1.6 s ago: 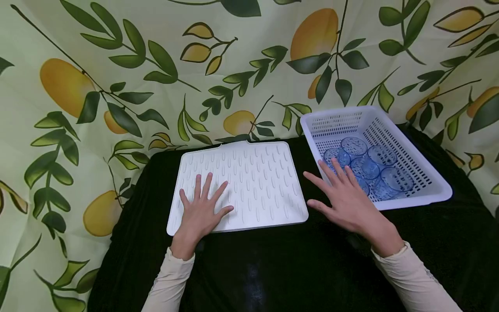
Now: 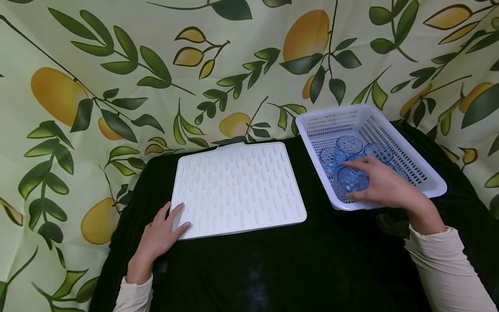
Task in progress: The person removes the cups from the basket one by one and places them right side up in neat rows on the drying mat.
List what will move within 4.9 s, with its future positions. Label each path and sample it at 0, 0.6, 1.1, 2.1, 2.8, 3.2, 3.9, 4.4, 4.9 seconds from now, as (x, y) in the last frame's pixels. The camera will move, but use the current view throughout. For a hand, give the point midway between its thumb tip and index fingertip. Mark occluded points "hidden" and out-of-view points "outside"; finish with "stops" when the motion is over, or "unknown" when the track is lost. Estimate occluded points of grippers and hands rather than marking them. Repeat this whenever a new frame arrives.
blue translucent cup: (351, 181) (343, 164) (331, 165) (278, 174) (249, 176) (238, 178) (225, 171) (212, 163) (203, 160)
right hand: (349, 180) (345, 161) (335, 161) (278, 172) (247, 176) (237, 177) (224, 169) (212, 161) (202, 156)

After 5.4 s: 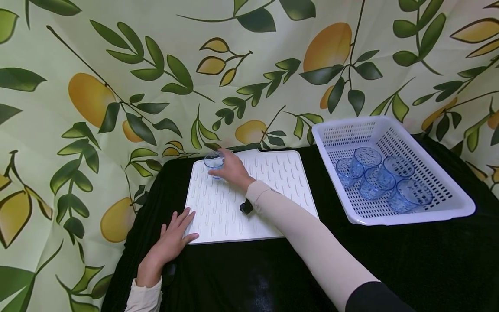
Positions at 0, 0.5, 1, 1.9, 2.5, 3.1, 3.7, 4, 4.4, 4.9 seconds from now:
right hand: (214, 161) (212, 163) (229, 169) (311, 184) (373, 175) (381, 184) (385, 176) (379, 174) (377, 172) (371, 172)

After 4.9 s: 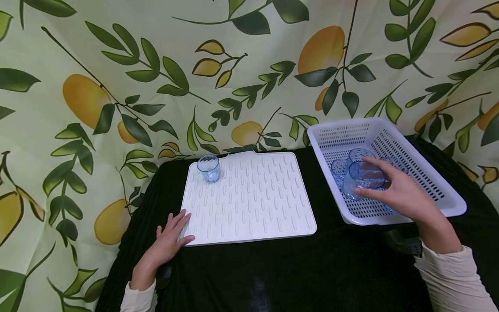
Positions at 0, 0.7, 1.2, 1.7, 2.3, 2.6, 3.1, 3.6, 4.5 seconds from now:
blue translucent cup: (363, 179) (352, 184) (338, 182) (313, 186) (282, 190) (274, 190) (266, 184) (259, 183) (251, 174)
right hand: (364, 173) (355, 178) (338, 179) (311, 182) (280, 190) (270, 190) (263, 183) (256, 181) (248, 172)

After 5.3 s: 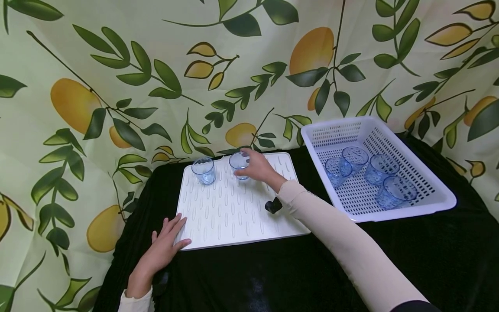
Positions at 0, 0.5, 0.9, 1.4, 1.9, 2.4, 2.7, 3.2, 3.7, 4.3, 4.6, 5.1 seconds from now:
blue translucent cup: (396, 192) (396, 192) (396, 192) (396, 192) (396, 192) (396, 192) (396, 192) (396, 192) (396, 192) (395, 191) (391, 193) (372, 191)
right hand: (239, 162) (234, 160) (233, 162) (233, 163) (245, 168) (267, 188) (279, 200) (309, 200) (362, 176) (396, 180) (394, 181) (374, 182)

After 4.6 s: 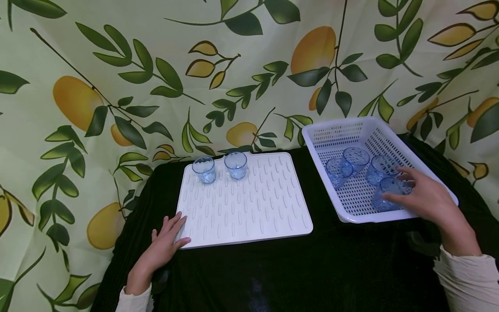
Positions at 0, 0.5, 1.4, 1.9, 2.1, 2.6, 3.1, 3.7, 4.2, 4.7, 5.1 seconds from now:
blue translucent cup: (391, 193) (373, 191) (371, 191) (373, 186) (373, 186) (373, 186) (372, 186) (372, 186) (371, 186) (371, 185) (373, 182)
right hand: (396, 182) (375, 182) (377, 188) (379, 186) (378, 183) (375, 183) (375, 183) (374, 183) (375, 183) (374, 182) (376, 179)

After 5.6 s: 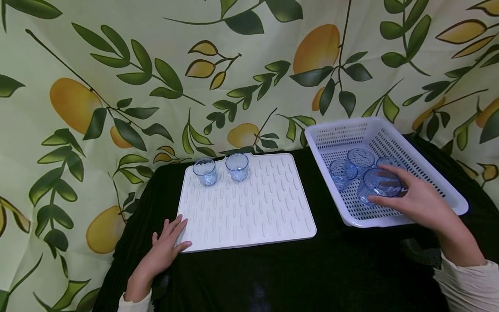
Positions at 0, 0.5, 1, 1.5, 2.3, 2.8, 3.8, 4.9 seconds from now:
blue translucent cup: (379, 185) (376, 185) (359, 182) (339, 184) (314, 194) (303, 196) (284, 187) (273, 171)
right hand: (381, 180) (378, 180) (360, 178) (339, 180) (312, 191) (302, 195) (283, 184) (273, 168)

